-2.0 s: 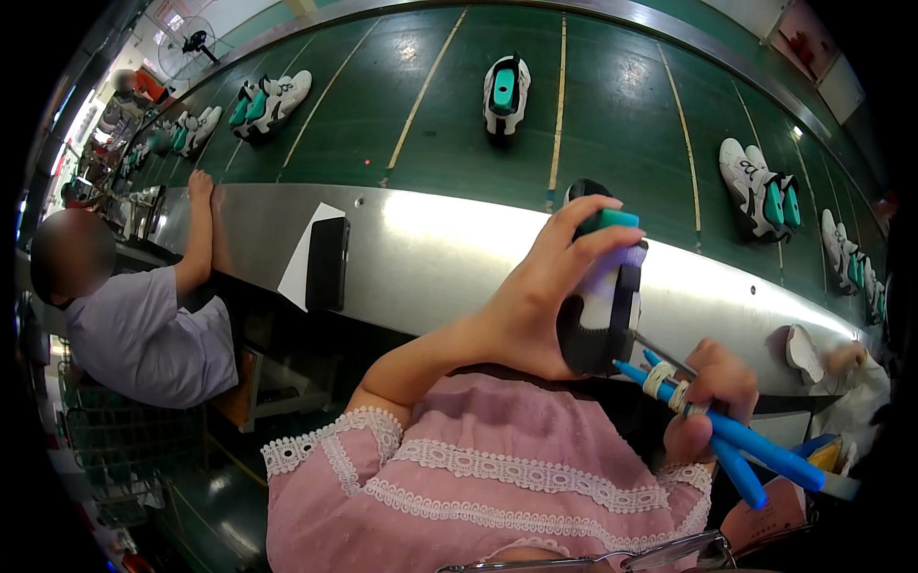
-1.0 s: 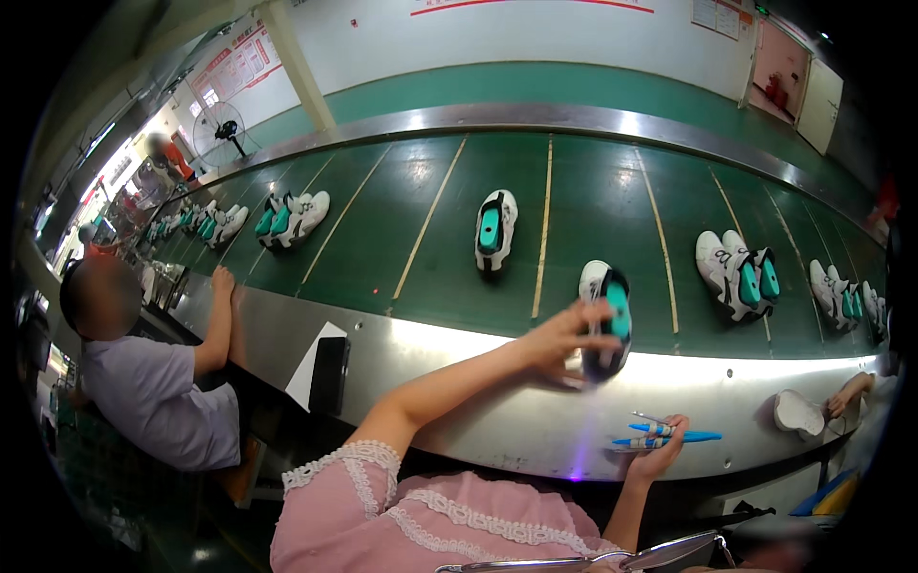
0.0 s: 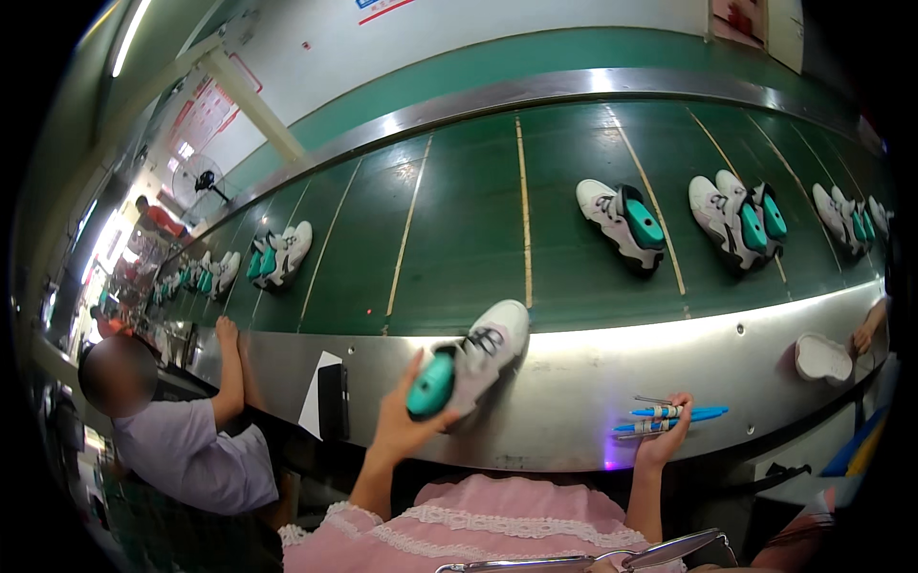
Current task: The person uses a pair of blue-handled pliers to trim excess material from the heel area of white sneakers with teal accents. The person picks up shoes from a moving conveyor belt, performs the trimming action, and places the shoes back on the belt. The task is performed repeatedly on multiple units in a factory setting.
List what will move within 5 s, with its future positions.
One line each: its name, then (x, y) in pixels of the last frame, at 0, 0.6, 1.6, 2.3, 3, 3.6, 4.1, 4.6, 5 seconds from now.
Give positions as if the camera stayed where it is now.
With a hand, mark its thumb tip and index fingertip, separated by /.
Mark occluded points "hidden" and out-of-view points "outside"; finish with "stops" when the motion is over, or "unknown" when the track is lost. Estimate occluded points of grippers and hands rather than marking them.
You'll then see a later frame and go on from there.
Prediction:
white sneaker with teal insert: (470, 362) (512, 371) (458, 449) (439, 448) (441, 394) (440, 411) (422, 414) (368, 412) (367, 414)
bundle of blue pen-like tools: (667, 418) (669, 403) (664, 433) (508, 488) (592, 472) (579, 450) (561, 452) (445, 495) (429, 497)
left hand: (457, 411)/(422, 355) (520, 302)/(514, 281) (481, 432)/(474, 388) (471, 423)/(462, 381) (452, 344)/(444, 310) (450, 423)/(416, 363) (447, 470)/(437, 468) (415, 468)/(375, 395) (415, 468)/(375, 399)
right hand: (691, 403)/(676, 405) (696, 396)/(682, 393) (662, 418)/(691, 406) (483, 469)/(551, 489) (573, 450)/(625, 452) (598, 423)/(584, 430) (571, 429)/(565, 438) (430, 501)/(462, 472) (406, 505)/(450, 480)

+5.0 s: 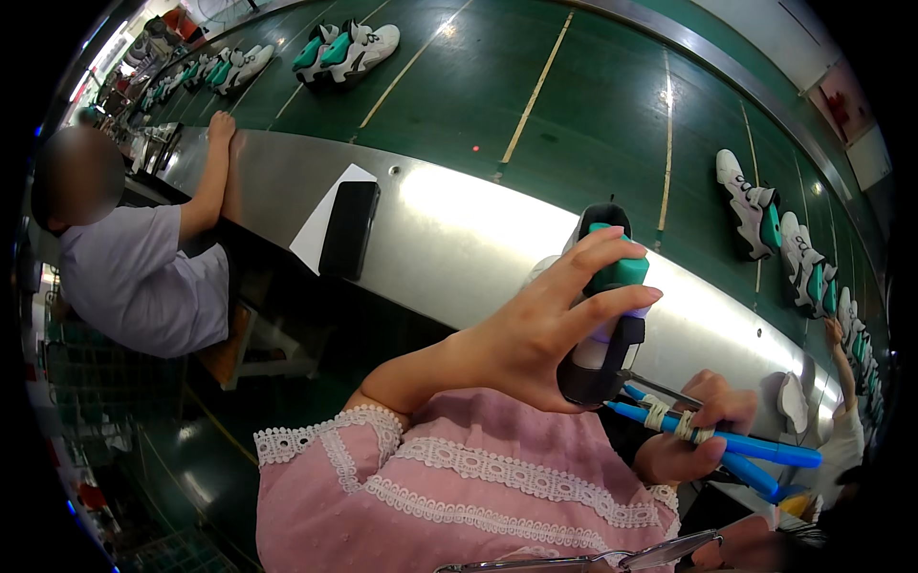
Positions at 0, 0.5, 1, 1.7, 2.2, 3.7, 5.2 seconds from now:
white sneaker with teal insert: (600, 308) (598, 306) (593, 304) (604, 237) (537, 313) (721, 200) (721, 200)
bundle of blue pen-like tools: (706, 435) (693, 433) (683, 428) (709, 341) (690, 397) (597, 271) (576, 263)
left hand: (607, 389)/(659, 298) (605, 388)/(654, 296) (596, 382)/(645, 288) (607, 307)/(637, 174) (524, 389)/(531, 420) (480, 256)/(485, 237) (379, 335)/(427, 313)
right hand: (715, 449)/(700, 414) (708, 450)/(696, 408) (699, 448)/(684, 407) (685, 312)/(692, 290) (705, 387)/(692, 385) (596, 254)/(608, 248) (616, 423)/(623, 377)

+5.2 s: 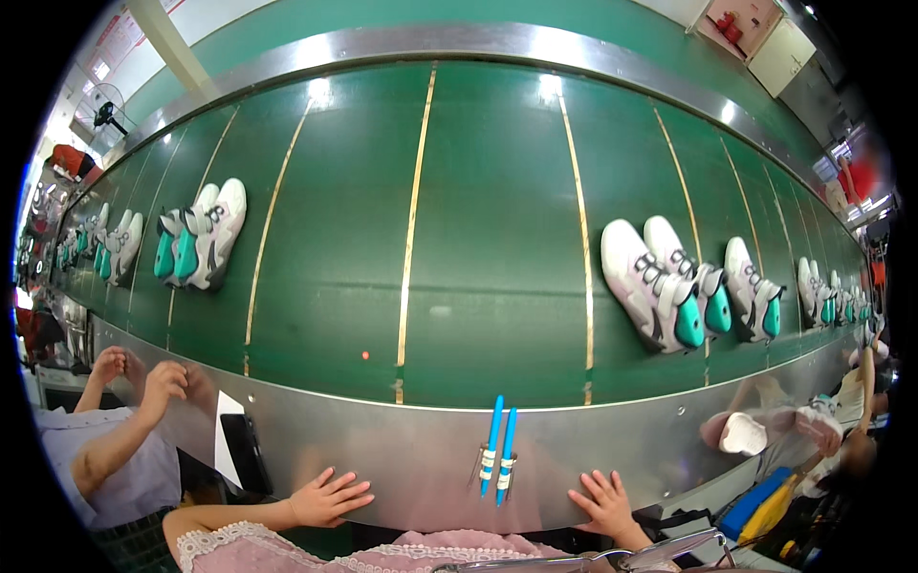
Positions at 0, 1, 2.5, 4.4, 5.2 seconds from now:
left hand: (340, 521)/(370, 499) (354, 488)/(358, 473) (347, 485)/(338, 469) (389, 323)/(390, 321) (383, 323)/(384, 319)
right hand: (576, 526)/(570, 494) (557, 500)/(571, 479) (555, 502)/(568, 481) outside outside

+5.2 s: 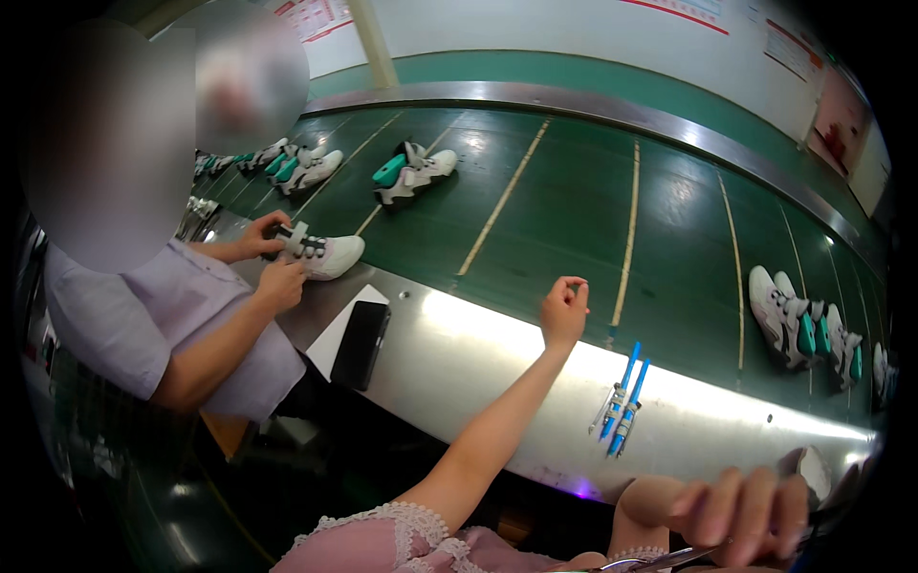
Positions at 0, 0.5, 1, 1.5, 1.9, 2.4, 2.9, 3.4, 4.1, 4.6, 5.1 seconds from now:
left hand: (585, 284)/(583, 284) (585, 285)/(585, 285) (584, 284)/(582, 283) (581, 283)/(578, 282) (580, 285)/(578, 283) (582, 295)/(579, 290) (579, 333)/(573, 328) stops
right hand: (788, 557)/(772, 553) outside outside outside outside (457, 501)/(468, 476) (494, 477)/(489, 452) (501, 456)/(507, 440) stops

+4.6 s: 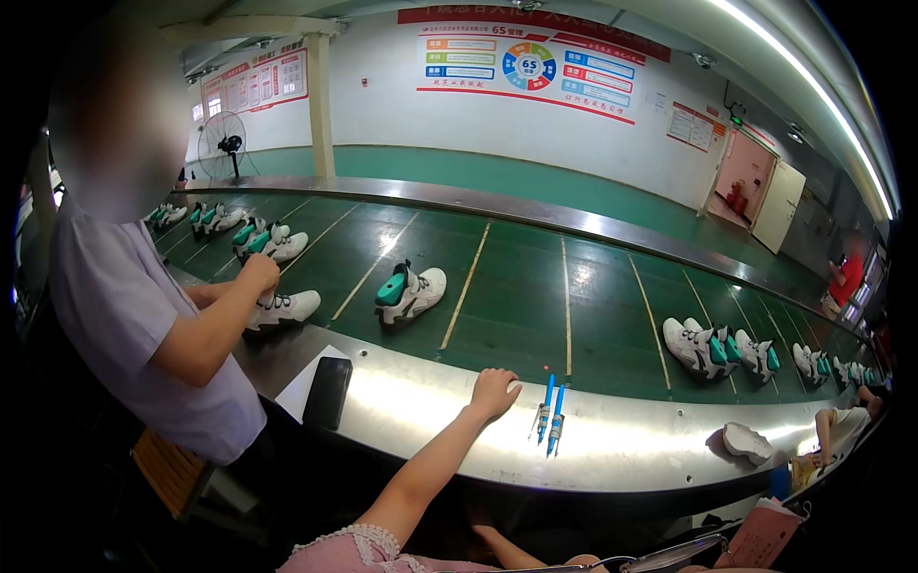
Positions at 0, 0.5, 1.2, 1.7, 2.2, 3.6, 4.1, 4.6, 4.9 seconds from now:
left hand: (519, 386)/(515, 380) (518, 385)/(514, 380) (516, 384)/(511, 379) (511, 383)/(506, 377) (504, 381)/(500, 376) (496, 377)/(492, 372) (492, 380)/(488, 376) (491, 390)/(487, 382) (489, 390)/(485, 381)
right hand: (463, 505)/(461, 496) (463, 506)/(461, 496) (460, 505)/(459, 497) (457, 503)/(456, 495) (451, 502)/(450, 495) outside (584, 463)/(548, 460) (554, 396)/(557, 395) (551, 397)/(553, 398)

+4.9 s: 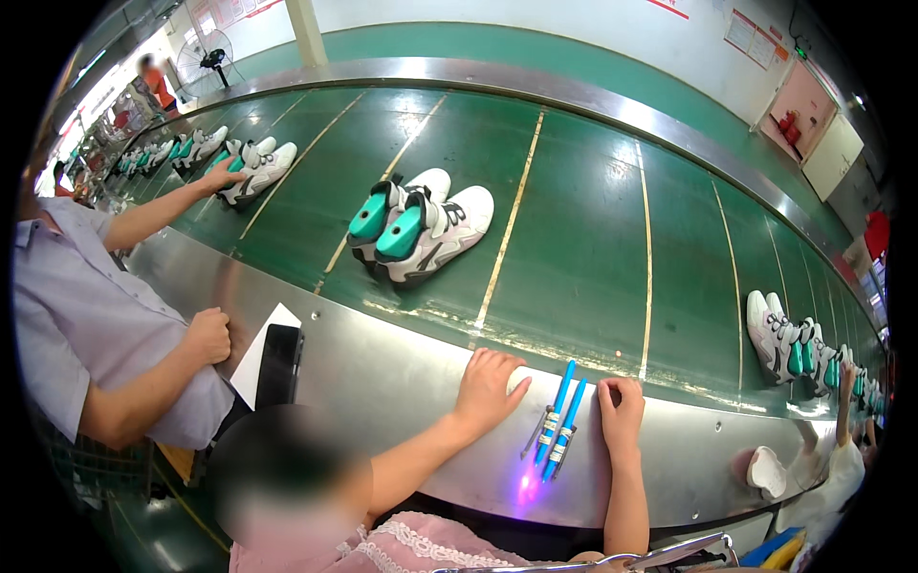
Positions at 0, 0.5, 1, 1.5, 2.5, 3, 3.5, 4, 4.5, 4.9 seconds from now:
bundle of blue pen-like tools: (558, 421) (558, 421) (548, 428) (577, 465) (546, 528) (548, 526) (549, 519) (560, 541) outside outside
white sneaker with teal insert: (438, 235) (438, 235) (438, 235) (438, 235) (438, 230) (448, 290) (450, 401) (464, 388) (451, 509) (451, 503)
left hand: (528, 376)/(523, 363) (526, 364)/(520, 348) (542, 414)/(521, 394) (555, 458)/(556, 448) (421, 268)/(384, 240) (421, 312)/(406, 285) (404, 419)/(402, 393) (492, 338)/(480, 287) (498, 508)/(506, 475) (493, 499)/(506, 464)
right hand: (604, 385)/(607, 385) (597, 376)/(602, 371) (551, 428)/(573, 426) (575, 460)/(586, 456) (550, 494)/(540, 495) (553, 494)/(543, 496) (556, 489)/(549, 491) (580, 514)/(575, 511) outside outside

